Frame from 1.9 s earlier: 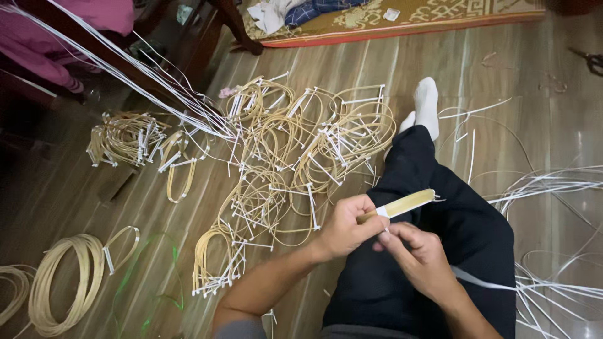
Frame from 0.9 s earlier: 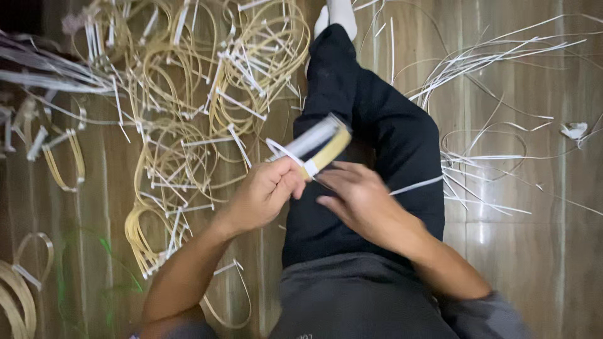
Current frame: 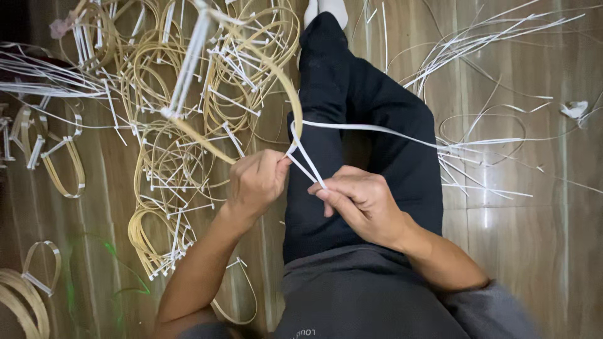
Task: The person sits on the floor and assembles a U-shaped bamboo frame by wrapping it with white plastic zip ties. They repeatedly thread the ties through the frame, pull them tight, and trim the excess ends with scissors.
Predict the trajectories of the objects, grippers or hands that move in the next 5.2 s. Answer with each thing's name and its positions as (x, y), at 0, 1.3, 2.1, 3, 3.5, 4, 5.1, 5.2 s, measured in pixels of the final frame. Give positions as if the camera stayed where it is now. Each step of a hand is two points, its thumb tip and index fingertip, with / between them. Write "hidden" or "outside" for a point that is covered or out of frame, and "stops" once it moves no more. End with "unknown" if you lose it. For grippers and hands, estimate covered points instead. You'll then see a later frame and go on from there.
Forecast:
U-shaped bamboo frame: (283, 85) (289, 120) (327, 143) (305, 150) (302, 146) (302, 160) (309, 141) (306, 140)
white plastic tie strip: (363, 127) (361, 117) (367, 156) (383, 169) (363, 154) (389, 154) (426, 148) (424, 147)
left hand: (290, 159)/(279, 161) (257, 135)/(260, 152) (297, 160)/(290, 165) (279, 165)/(281, 178) (280, 160)/(289, 175) (291, 164)/(300, 176) (279, 151)/(295, 143) (280, 150)/(297, 141)
right hand: (322, 190)/(314, 187) (312, 179)/(305, 177) (324, 190)/(322, 162) (294, 161)/(291, 165) (267, 144)/(259, 132) (275, 153)/(271, 133) (337, 148)/(331, 148) (336, 149)/(330, 147)

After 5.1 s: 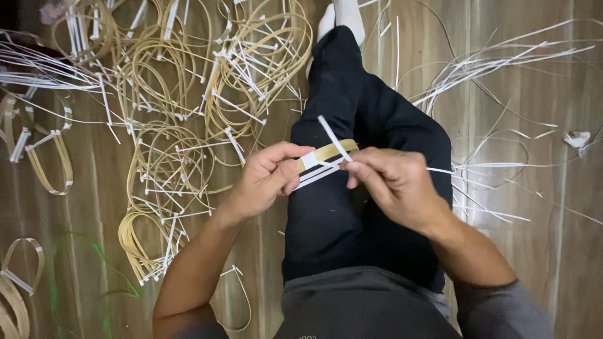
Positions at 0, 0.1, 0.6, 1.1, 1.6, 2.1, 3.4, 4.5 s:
U-shaped bamboo frame: (320, 155) (317, 154) (321, 163) (323, 161) (332, 165) (334, 177) (325, 152) (336, 164)
white plastic tie strip: (436, 170) (434, 169) (400, 170) (404, 169) (400, 175) (355, 185) (397, 186) (420, 215)
left hand: (291, 164)/(307, 157) (292, 163)/(309, 155) (311, 171)/(315, 153) (315, 169)/(304, 155) (332, 174)/(323, 163) (330, 177)/(321, 166) (325, 161)/(319, 149) (337, 169)/(335, 157)
right hand: (350, 165)/(344, 164) (349, 166)/(342, 164) (329, 171)/(321, 171) (331, 169)/(325, 173) (471, 146)/(481, 125) (322, 157)/(321, 147) (490, 161)/(492, 128) (353, 162)/(349, 153)

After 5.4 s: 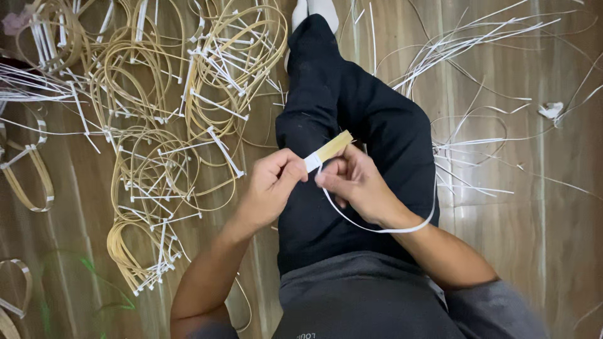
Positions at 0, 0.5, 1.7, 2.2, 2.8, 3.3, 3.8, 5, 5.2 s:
U-shaped bamboo frame: (326, 153) (333, 163) (327, 158) (324, 162) (334, 183) (287, 185) (317, 160) (247, 140) (158, 140)
white plastic tie strip: (391, 231) (389, 257) (381, 217) (378, 200) (390, 177) (307, 133) (347, 181) (324, 166) (328, 130)
left hand: (307, 168)/(308, 181) (303, 167)/(304, 176) (309, 173)/(302, 159) (305, 175)/(299, 165) (311, 185)/(306, 178) (301, 179)/(283, 171) (288, 171)/(275, 161) (227, 164)/(210, 164) (150, 157)/(137, 162)
right hand: (321, 183)/(322, 166) (311, 209)/(301, 213) (315, 172)/(309, 174) (353, 312)/(325, 296) (297, 182)/(280, 164) (309, 199)/(311, 189) (371, 201)/(371, 185) (365, 169)/(354, 144) (456, 109)/(449, 95)

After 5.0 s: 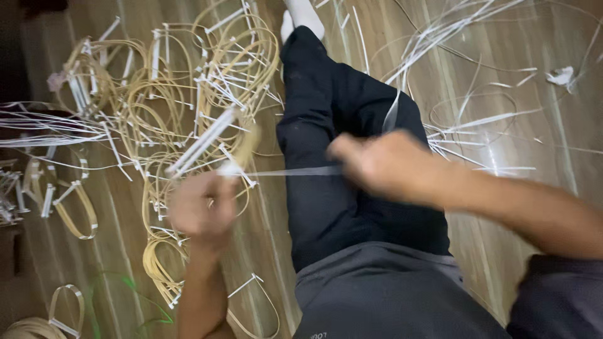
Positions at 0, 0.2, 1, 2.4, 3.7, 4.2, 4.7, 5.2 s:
U-shaped bamboo frame: (236, 155) (157, 165) (260, 166) (302, 169) (304, 170) (304, 173) (309, 172) (306, 189)
white plastic tie strip: (311, 171) (318, 137) (351, 169) (335, 242) (328, 239) (343, 243) (330, 239) (340, 247)
left hand: (219, 180)/(203, 182) (151, 182)/(140, 187) (238, 190)/(223, 184) (290, 183)/(278, 174) (294, 187)/(282, 179) (295, 187)/(281, 179) (302, 191)/(290, 181) (304, 195)/(291, 184)
right hand: (351, 169)/(337, 148) (439, 100)/(431, 87) (447, 34)/(439, 30) (306, 190)/(307, 183) (300, 191)/(312, 190) (306, 193)/(317, 193) (307, 195)/(312, 189) (319, 194)/(316, 167)

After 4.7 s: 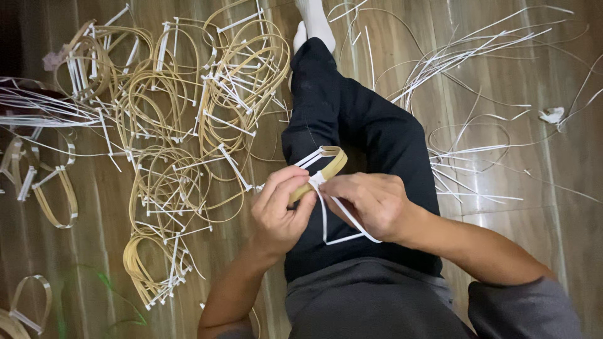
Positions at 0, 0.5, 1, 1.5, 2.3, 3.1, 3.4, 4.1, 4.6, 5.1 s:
U-shaped bamboo frame: (325, 171) (320, 188) (332, 195) (334, 190) (337, 196) (326, 180) (324, 180) (322, 178) (324, 182) (323, 186)
white plastic tie strip: (344, 239) (352, 247) (353, 144) (337, 236) (367, 142) (390, 242) (380, 256) (395, 180) (423, 166) (318, 162)
left hand: (315, 190)/(306, 179) (317, 194)/(306, 182) (322, 205)/(315, 192) (314, 198)/(309, 187) (315, 203)/(321, 198) (299, 190)/(309, 179) (299, 187)/(310, 173) (319, 186)/(308, 172) (323, 189)/(311, 173) (322, 192)/(308, 175)
right hand: (322, 194)/(331, 187) (333, 194)/(333, 167) (371, 113)/(369, 101) (338, 176)/(334, 169) (325, 176)/(311, 180) (349, 213)/(345, 212) (336, 216)/(331, 214) (340, 185)/(328, 192) (343, 172)/(341, 143) (315, 169)/(311, 148)

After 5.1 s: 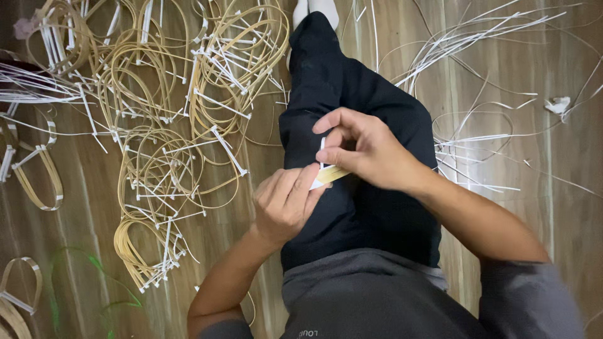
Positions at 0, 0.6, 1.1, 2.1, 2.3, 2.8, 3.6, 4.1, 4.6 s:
U-shaped bamboo frame: (327, 176) (334, 170) (330, 174) (279, 133) (278, 129) (282, 130) (279, 143) (278, 146) (275, 155)
white plastic tie strip: (323, 151) (311, 199) (294, 180) (125, 253) (108, 328) (102, 186) (192, 218) (184, 223) (151, 221)
left hand: (325, 181)/(312, 164) (324, 190)/(319, 176) (317, 192)/(317, 189) (52, 249)/(43, 250) (78, 246)/(68, 246) (260, 167)/(248, 160) (264, 159)/(260, 159) (263, 161)/(261, 160) (264, 167)/(259, 168)
right hand: (320, 158)/(316, 134) (313, 226)/(324, 208) (333, 184)/(328, 159) (296, 127)/(295, 118) (297, 124)/(296, 114) (295, 129)/(294, 119) (287, 147)/(285, 137) (286, 151)/(282, 141) (282, 160)/(277, 150)

